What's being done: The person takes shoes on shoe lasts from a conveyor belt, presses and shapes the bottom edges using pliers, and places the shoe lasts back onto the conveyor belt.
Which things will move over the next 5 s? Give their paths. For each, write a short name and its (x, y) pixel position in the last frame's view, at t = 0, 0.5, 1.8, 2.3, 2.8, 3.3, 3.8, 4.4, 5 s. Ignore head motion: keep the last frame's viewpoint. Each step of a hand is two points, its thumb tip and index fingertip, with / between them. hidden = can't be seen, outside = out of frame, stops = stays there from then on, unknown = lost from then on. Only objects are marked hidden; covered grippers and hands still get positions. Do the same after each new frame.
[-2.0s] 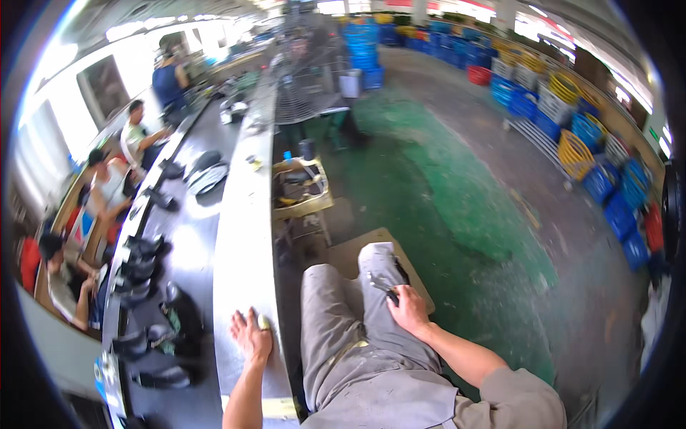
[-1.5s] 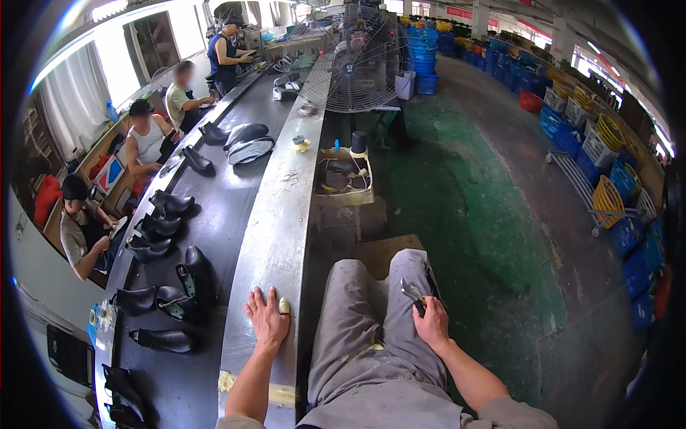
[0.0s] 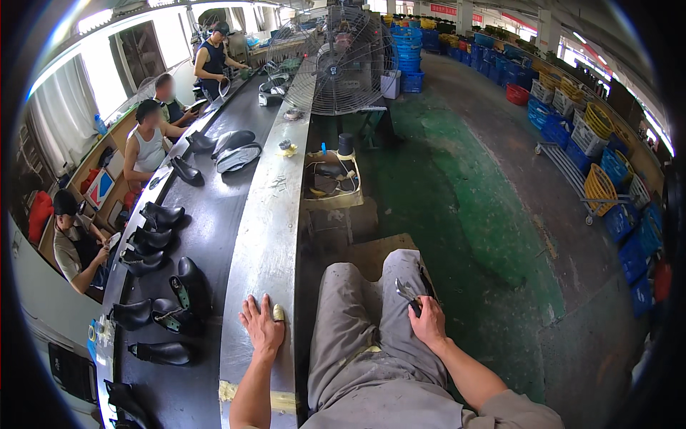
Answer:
metal lasting pliers: (409, 298) (408, 302) (407, 289) (402, 287) (392, 291) (395, 300) (409, 303) (410, 295) (408, 292)
right hand: (411, 309)/(420, 299) (411, 313)/(417, 301) (410, 299)/(415, 288) (402, 296)/(411, 286) (394, 302)/(406, 292) (401, 312)/(409, 300) (412, 314)/(418, 302) (412, 306)/(418, 295) (411, 302)/(417, 291)

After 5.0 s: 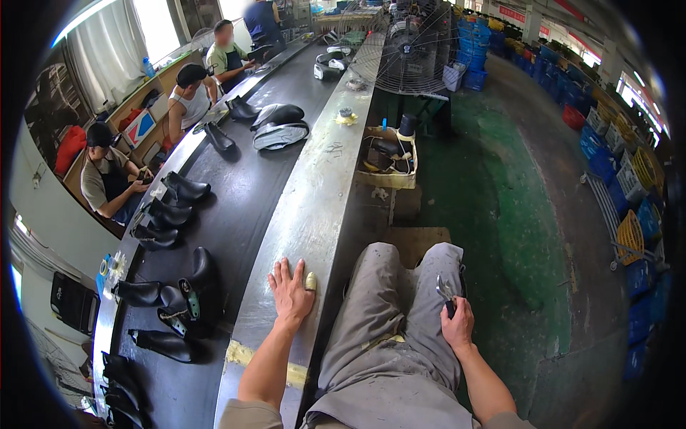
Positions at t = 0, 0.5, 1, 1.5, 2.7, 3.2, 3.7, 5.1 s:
metal lasting pliers: (446, 297) (446, 292) (447, 288) (448, 285) (450, 275) (449, 272) (451, 269) hidden
left hand: (310, 279)/(300, 262) (310, 276)/(300, 258) (312, 272)/(302, 254) (313, 268)/(303, 250) (317, 259)/(306, 241) (317, 256)/(307, 238) (319, 251)/(308, 236) (320, 245)/(311, 228)
right hand: (446, 309)/(455, 299) (445, 305)/(454, 295) (446, 301)/(454, 291) (446, 297)/(456, 287) (448, 288)/(457, 277) (449, 284)/(458, 273) (450, 280)/(458, 270) unknown

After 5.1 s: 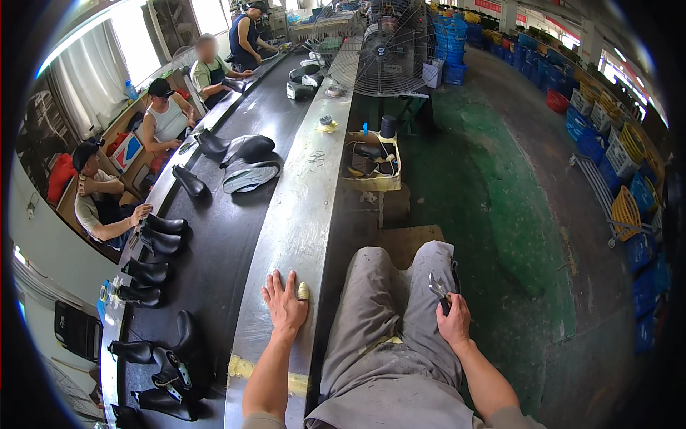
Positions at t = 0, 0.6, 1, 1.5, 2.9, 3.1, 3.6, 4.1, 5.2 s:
metal lasting pliers: hidden (440, 290) (440, 288) hidden (438, 279) (437, 278) (435, 276) (434, 273) (429, 268)
left hand: (302, 290)/(291, 272) (303, 287)/(292, 269) (303, 285)/(292, 266) (304, 281)/(293, 264) (302, 277)/(293, 257) (302, 276)/(292, 256) unknown

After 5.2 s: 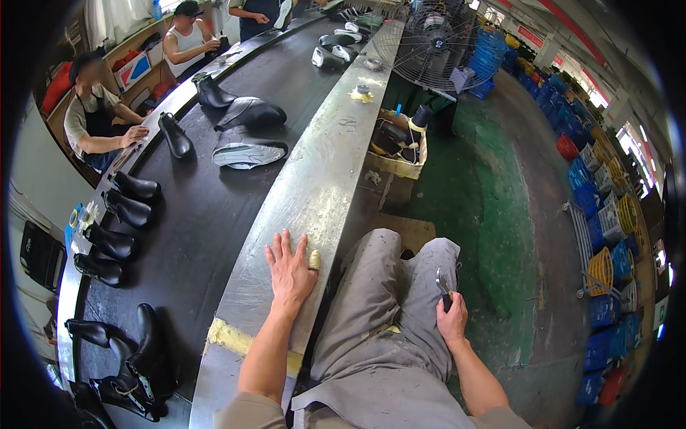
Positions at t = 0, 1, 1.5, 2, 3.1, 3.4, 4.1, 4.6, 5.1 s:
metal lasting pliers: (444, 292) (388, 287) (390, 291) (390, 290) (387, 285) (386, 284) (397, 250) (383, 127) (336, 77)
black ankle boot on a last: (249, 151) (249, 151) (249, 151) (249, 145) (223, 158) (206, 167) (180, 73) hidden hidden
left hand: (309, 264)/(303, 236) (299, 230)/(296, 206) (294, 166)/(291, 148) (269, 176)/(273, 166) (235, 220)/(224, 183) (224, 219)/(202, 192) (315, 179)/(315, 173) (331, 166)/(329, 171) (333, 164)/(322, 170)
right hand: (442, 303)/(451, 294) (384, 302)/(381, 307) (387, 305)/(381, 310) (388, 302)/(381, 308) (385, 298)/(379, 304) (384, 298)/(378, 303) (394, 265)/(390, 270) (386, 129)/(380, 142) (335, 84)/(343, 90)

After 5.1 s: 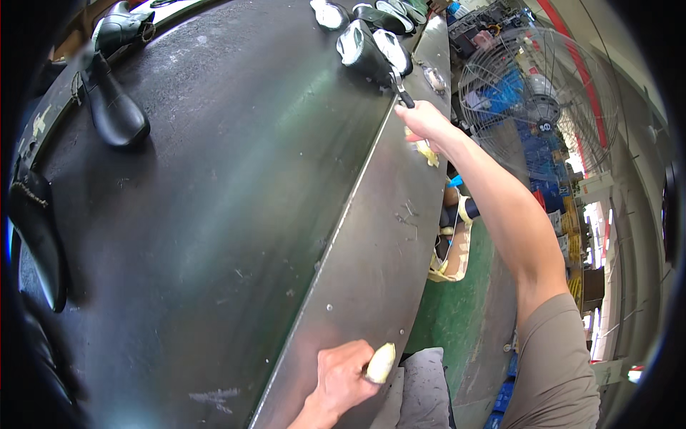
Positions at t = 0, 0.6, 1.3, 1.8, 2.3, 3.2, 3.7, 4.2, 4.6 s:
metal lasting pliers: (402, 91) (386, 55) (396, 67) (382, 53) (364, 70) (386, 337) (436, 362) (489, 372) (443, 392)
black boot on a last with white insole: (362, 50) (362, 50) (362, 50) (364, 51) (344, 66) (330, 313) (320, 277) (439, 392) (406, 406)
left hand: (387, 356)/(366, 367) (388, 346)/(356, 367) (394, 329)/(362, 351) (398, 328)/(374, 342) (394, 323)/(373, 335) outside/(400, 428) (303, 347)/(317, 269) (438, 426)/(418, 386) (418, 412)/(406, 378)
right hand: (396, 106)/(401, 119) (389, 68)/(401, 66) (399, 80)/(408, 83) (398, 65)/(409, 55) (373, 93)/(384, 100) (422, 330)/(420, 317) (434, 380)/(425, 376) (474, 403)/(465, 385) (436, 415)/(430, 402)

